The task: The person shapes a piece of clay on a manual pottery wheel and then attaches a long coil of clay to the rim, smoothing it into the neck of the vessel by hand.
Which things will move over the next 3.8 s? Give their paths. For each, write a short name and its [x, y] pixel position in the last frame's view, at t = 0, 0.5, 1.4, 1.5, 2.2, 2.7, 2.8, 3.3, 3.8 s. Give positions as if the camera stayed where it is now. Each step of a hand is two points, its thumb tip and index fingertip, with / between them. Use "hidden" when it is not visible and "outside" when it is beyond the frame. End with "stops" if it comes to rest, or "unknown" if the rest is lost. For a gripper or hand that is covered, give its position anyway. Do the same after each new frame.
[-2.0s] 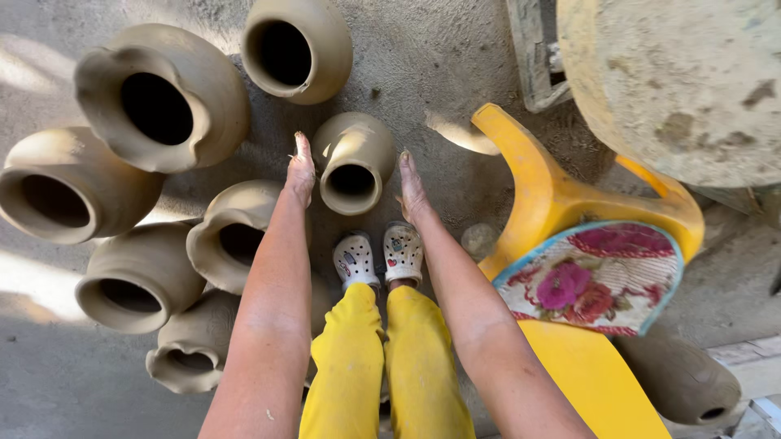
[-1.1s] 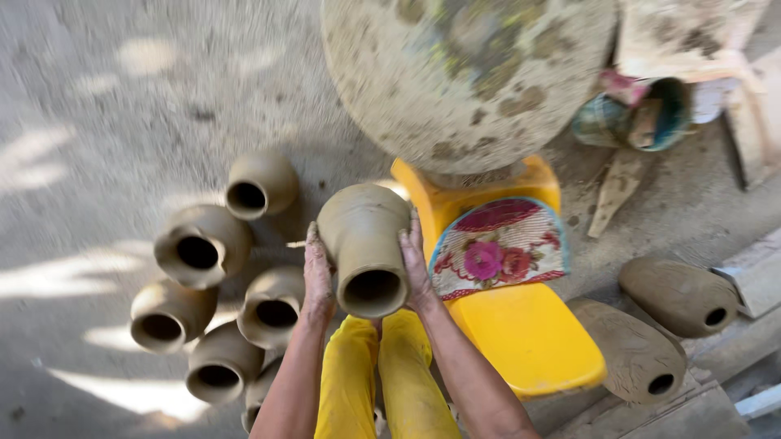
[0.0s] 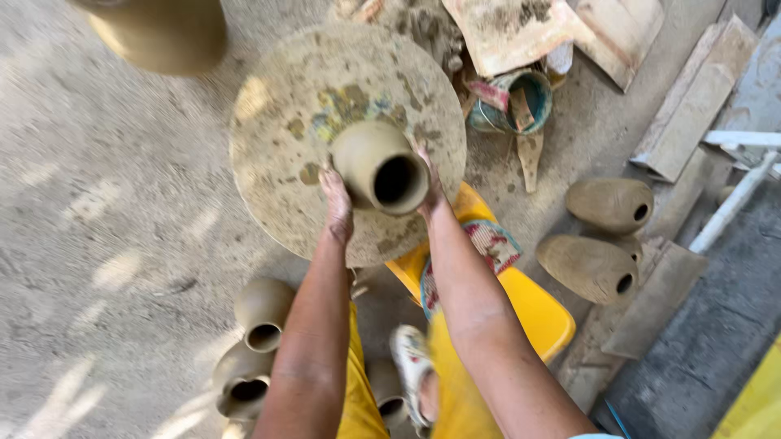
short clay vase with a straight neck: [378, 167] [394, 163] [368, 151] [362, 149] [330, 143] [346, 128] [351, 134] [333, 158] [327, 156]
left hand: [329, 166]/[319, 165] [354, 164]/[340, 155] [327, 194]/[305, 174] [323, 195]/[291, 182] [285, 188]/[277, 166] [300, 190]/[273, 163] [310, 193]/[285, 164] [301, 215]/[279, 188] [259, 271]/[224, 287]
right hand: [414, 145]/[423, 147] [413, 143]/[417, 145] [401, 130]/[386, 122] [402, 126]/[385, 115] [378, 111]/[343, 102] [402, 102]/[361, 94] [407, 111]/[372, 91] [377, 127]/[353, 108] [487, 53]/[453, 42]

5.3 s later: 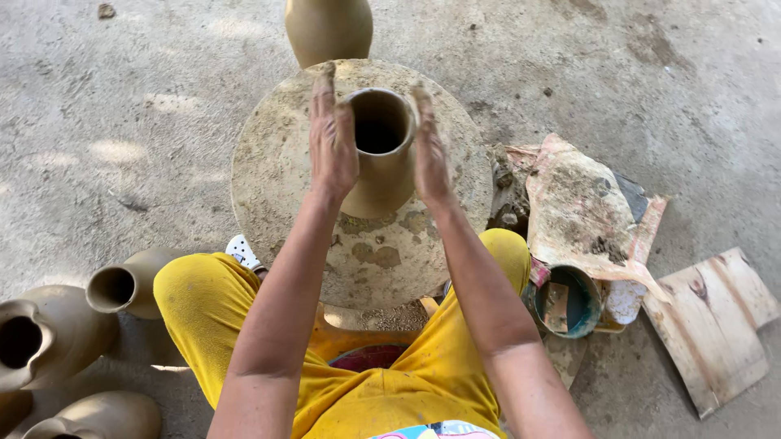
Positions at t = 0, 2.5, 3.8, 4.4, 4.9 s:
lump of clay / clay coil: hidden [455, 214] [399, 280] [399, 290] [364, 298]
small handful of clay: hidden hidden [459, 205] [466, 219] [616, 183]
left hand: [338, 102]/[325, 67] [299, 283]/[285, 267] [408, 255]/[421, 258] [387, 281]/[408, 277] [342, 280]/[366, 265]
right hand: [434, 124]/[426, 88] [455, 228]/[450, 227] [455, 207]/[482, 172] [456, 230]/[462, 227] [621, 197]/[612, 192]

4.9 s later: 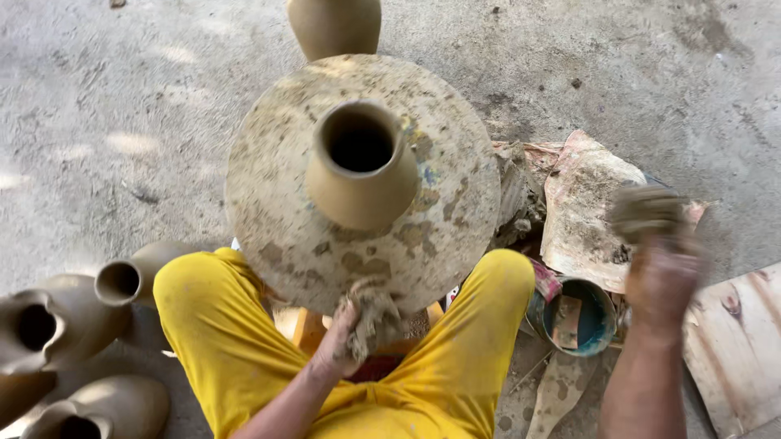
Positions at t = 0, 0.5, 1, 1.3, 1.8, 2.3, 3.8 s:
lump of clay / clay coil: [372, 320] [351, 322] [384, 337] [384, 336] [424, 373] outside [422, 317]
small handful of clay: [647, 212] [426, 351] hidden hidden hidden hidden hidden
left hand: [349, 301]/[377, 284] [287, 308]/[355, 256] [386, 321]/[389, 277] [385, 305]/[384, 289] [445, 401]/[436, 314] [326, 247]/[376, 229] [440, 339]/[426, 273]
right hand: [656, 225]/[645, 219] [490, 345]/[440, 308] [371, 360]/[406, 311] [439, 416]/[429, 312] [411, 338]/[403, 324] [405, 371]/[417, 341] [388, 342]/[425, 305]

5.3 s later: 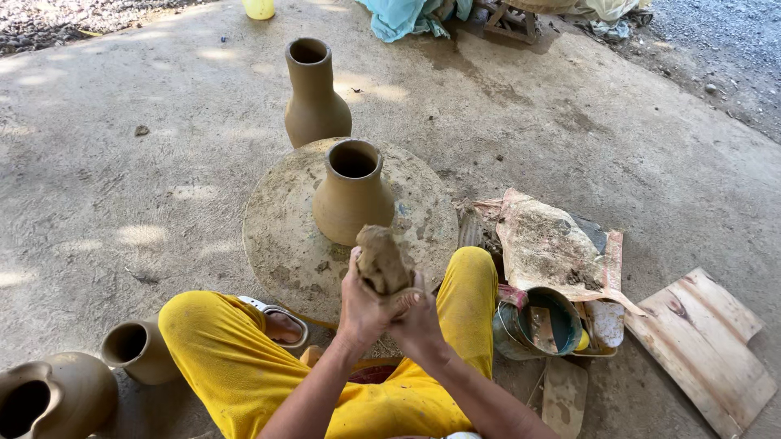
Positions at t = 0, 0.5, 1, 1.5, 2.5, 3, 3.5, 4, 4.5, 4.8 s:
lump of clay / clay coil: [383, 260] [406, 251] [397, 267] [428, 266] [429, 244] [423, 245] [412, 260] [419, 271] [422, 263] [421, 256]
left hand: [421, 292]/[381, 238] [422, 288]/[389, 214] [416, 301]/[399, 263] [447, 327]/[429, 256] [442, 314]/[404, 223] [421, 316]/[396, 222] [431, 303]/[371, 200] [430, 352]/[402, 207] [438, 341]/[425, 241] [435, 330]/[432, 278]
right hand: [375, 311]/[395, 276] [375, 315]/[380, 291] [421, 287]/[431, 215] [420, 255]/[436, 184] [416, 229]/[435, 192] [408, 243]/[423, 195] [383, 244]/[398, 185] [399, 259]/[390, 199] [411, 237]/[404, 185] [428, 225]/[412, 170]

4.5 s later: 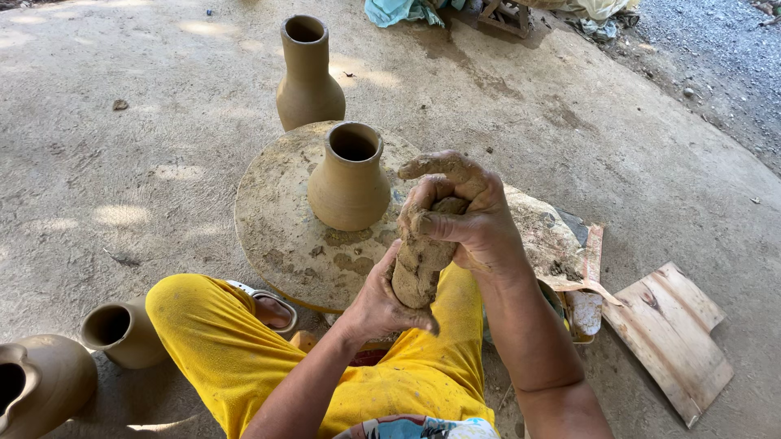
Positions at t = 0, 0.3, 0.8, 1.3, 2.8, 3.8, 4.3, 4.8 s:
lump of clay / clay coil: [423, 254] [422, 247] [409, 247] [422, 247] [412, 168] [409, 157] [412, 156] [416, 148]
left hand: [436, 331]/[424, 232] [433, 321]/[429, 269] [429, 311]/[389, 193] [437, 321]/[405, 191] [352, 183]/[356, 153] [354, 167]/[323, 86] [343, 181]/[377, 114] [350, 204]/[381, 114]
right hand: [417, 227]/[409, 175] [435, 215]/[420, 159] [388, 272]/[374, 201] [399, 232]/[390, 176] [488, 135]/[502, 122] [482, 124]/[494, 109] [473, 111]/[481, 98] [461, 99]/[470, 86]

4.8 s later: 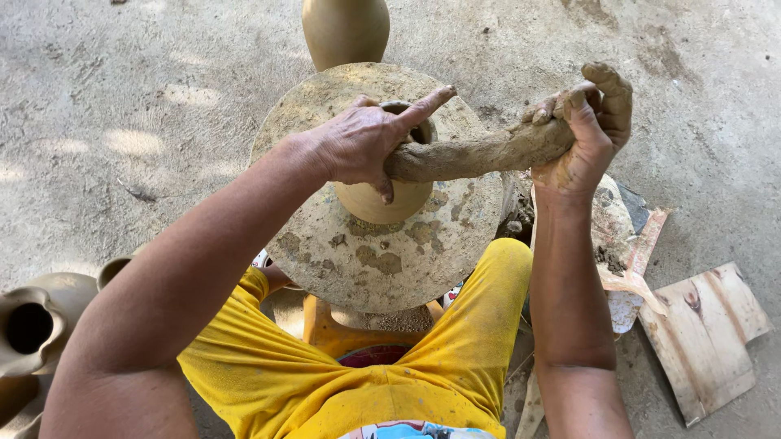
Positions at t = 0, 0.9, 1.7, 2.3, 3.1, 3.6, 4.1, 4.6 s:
lump of clay / clay coil: [486, 154] [493, 121] [473, 124] [461, 138] [464, 126] [458, 124] stops
left hand: [383, 207]/[446, 92] [406, 157]/[441, 75] [361, 201]/[314, 166] [296, 156]/[285, 134] [398, 190]/[451, 78] [400, 183]/[457, 71] [399, 183]/[455, 66] [402, 186]/[460, 72]
right hand: [574, 93]/[595, 74] [566, 52]/[582, 39] [563, 42]/[581, 27] [552, 64]/[567, 52] [516, 59]/[533, 45] [510, 59]/[523, 46] [505, 70]/[519, 56] [498, 76]/[512, 60]

